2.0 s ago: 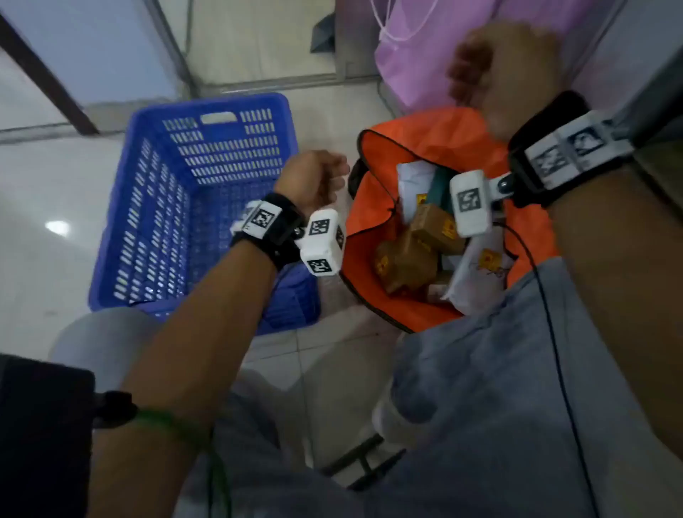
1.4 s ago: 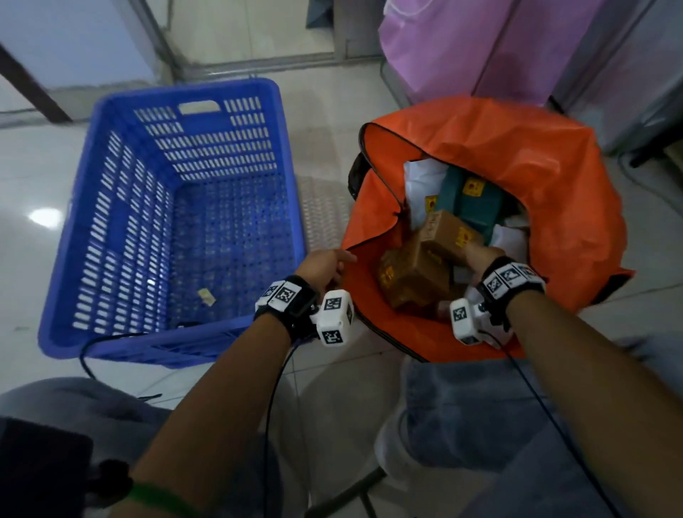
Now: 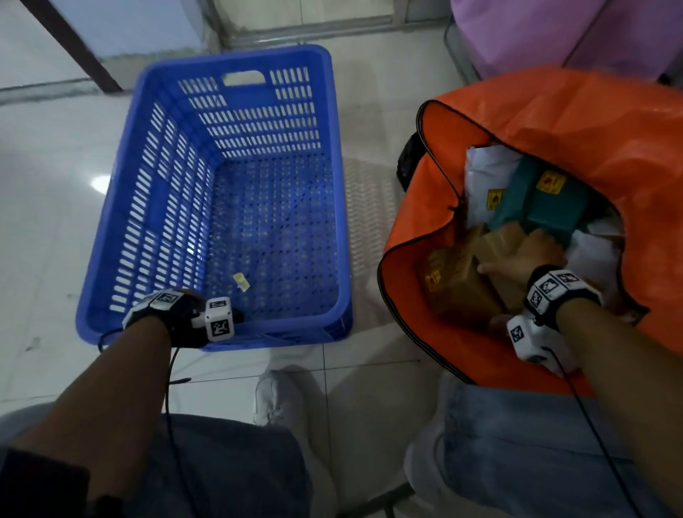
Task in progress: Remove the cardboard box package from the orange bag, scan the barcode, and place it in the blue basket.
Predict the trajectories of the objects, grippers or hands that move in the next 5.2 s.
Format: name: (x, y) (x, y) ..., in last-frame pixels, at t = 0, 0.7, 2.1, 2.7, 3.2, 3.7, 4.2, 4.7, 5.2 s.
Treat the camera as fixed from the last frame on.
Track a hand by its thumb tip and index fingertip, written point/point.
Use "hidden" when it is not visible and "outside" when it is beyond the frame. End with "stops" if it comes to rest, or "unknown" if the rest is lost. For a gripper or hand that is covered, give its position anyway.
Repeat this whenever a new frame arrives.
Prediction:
black handheld barcode scanner: (235, 316) (232, 185) (184, 190) (193, 210) (202, 221) (191, 218) (207, 228) (319, 223) (359, 227)
small labeled cardboard box: (502, 249) (369, 163) (325, 150) (341, 183) (340, 170) (340, 174) (236, 271) stops
larger brown cardboard box: (466, 282) (466, 282) (466, 282) (466, 282) (466, 282) (466, 282) (466, 282) (466, 282) (473, 263)
left hand: (202, 310)/(196, 311) (189, 199)/(216, 205) (217, 189)/(211, 200) (162, 129)/(228, 225) (182, 143)/(238, 240) (173, 148)/(223, 240) (193, 167)/(233, 232) (319, 172)/(332, 235) (369, 180)/(375, 234)
right hand: (475, 268)/(535, 238) (390, 87)/(336, 126) (358, 103)/(307, 119) (364, 120)/(318, 154) (375, 108)/(329, 134) (374, 117)/(333, 146) (293, 191)/(313, 229) (500, 192)/(485, 204) (460, 261)/(472, 269)

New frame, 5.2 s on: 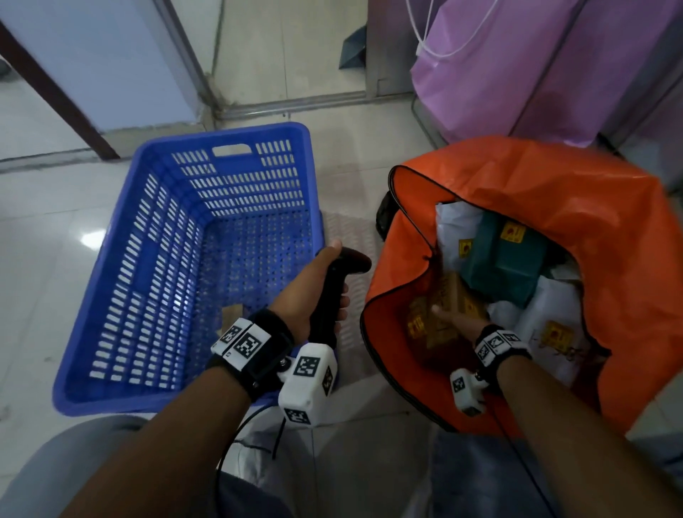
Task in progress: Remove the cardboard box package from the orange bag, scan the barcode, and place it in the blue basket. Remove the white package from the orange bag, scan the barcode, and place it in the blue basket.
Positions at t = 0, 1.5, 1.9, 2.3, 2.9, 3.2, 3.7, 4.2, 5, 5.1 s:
black handheld barcode scanner: (334, 285) (220, 280) (212, 273) (152, 271) (297, 267) (390, 279) (371, 293) (355, 299) (278, 282) (282, 284)
larger brown cardboard box: (450, 310) (341, 226) (322, 223) (263, 260) (210, 275) stops
large white mailer package: (553, 331) (553, 331) (553, 331) (553, 331) (553, 331) (553, 331) (541, 342) (497, 327) (386, 259) (340, 278)
left hand: (340, 244)/(350, 291) (210, 227)/(243, 292) (199, 221)/(238, 283) (129, 216)/(184, 272) (296, 217)/(312, 276) (402, 233)/(406, 285) (383, 250)/(384, 297) (366, 256)/(366, 305) (298, 245)/(308, 284) (311, 267)/(318, 296)
right hand: (437, 309)/(450, 316) (360, 218)/(330, 241) (323, 209)/(309, 232) (243, 245)/(262, 266) (474, 225)/(467, 242) (517, 283)/(522, 286) (502, 330)/(518, 349) (493, 325)/(499, 336) (419, 234)/(378, 235) (363, 249)/(334, 258)

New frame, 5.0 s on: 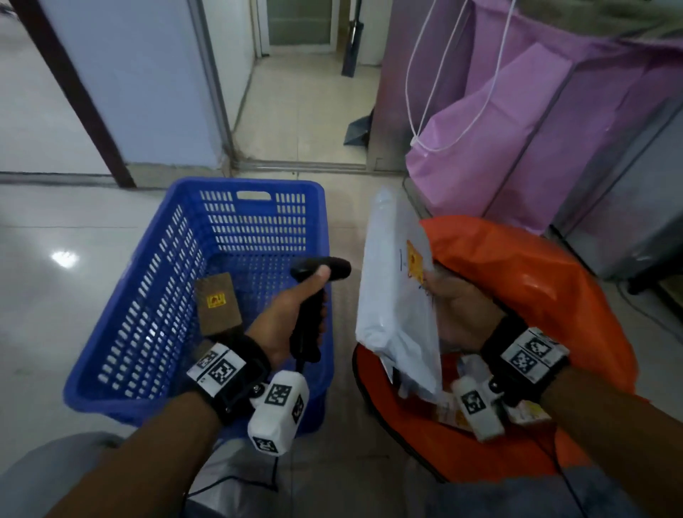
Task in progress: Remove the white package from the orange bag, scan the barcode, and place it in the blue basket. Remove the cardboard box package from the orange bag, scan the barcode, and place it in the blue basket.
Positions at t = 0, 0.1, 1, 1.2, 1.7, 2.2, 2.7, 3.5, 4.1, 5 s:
black handheld barcode scanner: (312, 299) (315, 301) (301, 312) (299, 311) (265, 293) (233, 271) (283, 293) (302, 295) (302, 281) (274, 271)
large white mailer package: (397, 290) (363, 300) (388, 312) (385, 311) (378, 309) (290, 310) hidden hidden hidden hidden
flat labeled cardboard box: (450, 412) (450, 412) (450, 412) (450, 412) (450, 412) (450, 412) (450, 412) (450, 400) (404, 290) (356, 272)
left hand: (333, 271)/(333, 305) (344, 287)/(338, 316) (304, 264)/(317, 326) (304, 263)/(313, 325) (271, 242)/(279, 309) (231, 221)/(255, 282) (289, 247)/(300, 308) (299, 254)/(319, 300) (297, 237)/(324, 290) (261, 223)/(294, 275)
right hand: (421, 276)/(390, 273) (380, 281)/(354, 287) (396, 276)/(380, 275) (394, 272)/(376, 275) (385, 270)/(366, 275) (307, 292)/(300, 294) (425, 262)/(422, 272) (430, 396)/(449, 389) (401, 276)/(391, 269) (372, 229)/(348, 244)

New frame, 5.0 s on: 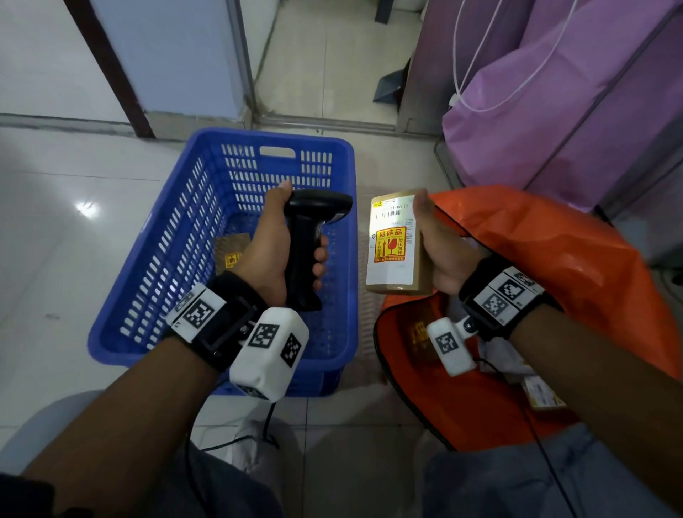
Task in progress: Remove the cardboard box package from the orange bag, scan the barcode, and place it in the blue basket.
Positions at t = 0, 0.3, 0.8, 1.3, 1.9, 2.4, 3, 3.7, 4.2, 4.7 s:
black handheld barcode scanner: (305, 235) (297, 237) (276, 232) (246, 222) (269, 226) (371, 268) (375, 280) (339, 255) (271, 258) (261, 240)
flat labeled cardboard box: (398, 242) (382, 241) (370, 248) (373, 248) (288, 331) stops
long labeled cardboard box: (419, 337) (419, 337) (419, 337) (419, 337) (419, 337) (419, 337) (427, 331) (444, 271) (365, 260) (354, 265)
left hand: (293, 179)/(327, 241) (283, 180)/(320, 244) (265, 170)/(297, 241) (238, 158)/(267, 233) (263, 169)/(290, 238) (371, 223)/(386, 280) (377, 242)/(392, 292) (345, 195)/(360, 268) (268, 194)/(291, 273) (267, 180)/(277, 256)
right hand: (416, 194)/(384, 210) (398, 193)/(368, 214) (378, 201)/(356, 223) (380, 201)/(357, 222) (403, 208)/(396, 247) (478, 293)/(466, 295) (417, 355)/(435, 350) (488, 304)/(471, 261) (411, 273)/(388, 247) (372, 254)/(370, 220)

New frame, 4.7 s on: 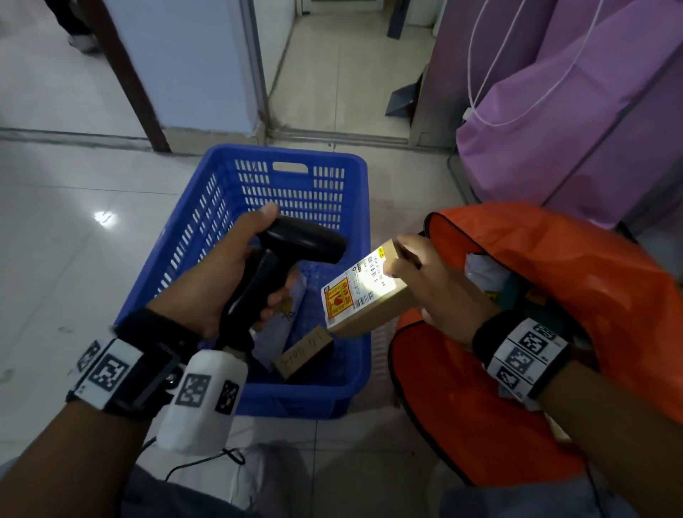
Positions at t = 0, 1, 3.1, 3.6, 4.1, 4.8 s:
black handheld barcode scanner: (273, 267) (258, 269) (255, 266) (280, 284) (271, 280) (366, 278)
long labeled cardboard box: (368, 290) (367, 296) (358, 305) (373, 280) (349, 306) hidden
left hand: (281, 206)/(289, 282) (267, 211)/(271, 287) (264, 215)/(262, 287) (294, 228)/(295, 306) (282, 222)/(289, 299) (363, 237)/(381, 285)
right hand: (387, 279)/(385, 242) (396, 285)/(385, 255) (404, 311)/(381, 283) (416, 300)/(404, 266) (376, 333)/(377, 277) (513, 313)/(533, 333)

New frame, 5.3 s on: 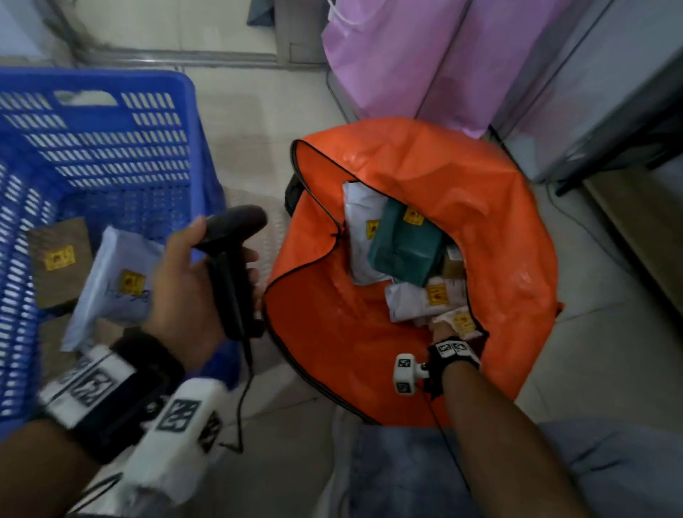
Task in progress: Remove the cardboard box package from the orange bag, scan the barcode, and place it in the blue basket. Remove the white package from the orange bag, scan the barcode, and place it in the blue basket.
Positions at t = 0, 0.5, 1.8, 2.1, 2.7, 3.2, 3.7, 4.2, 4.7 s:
black handheld barcode scanner: (229, 262) (211, 262) (7, 316) (10, 291) (3, 294) outside (162, 257) (195, 284) (192, 291)
small labeled cardboard box: (459, 324) (432, 326) (250, 191) (264, 186) (280, 205) (179, 203) stops
left hand: (203, 223)/(256, 250) (178, 224)/(238, 255) outside/(68, 315) outside/(65, 303) outside/(54, 300) outside/(47, 251) (152, 196)/(195, 263) (196, 230)/(226, 292) (192, 238)/(218, 301)
right hand: (429, 325)/(429, 331) (426, 304)/(425, 320) (252, 139)/(215, 163) (255, 139)/(222, 162) (241, 159)/(218, 193) (264, 154)/(254, 189) (413, 269)/(410, 279) (401, 296)/(395, 302) (385, 288)/(377, 301)

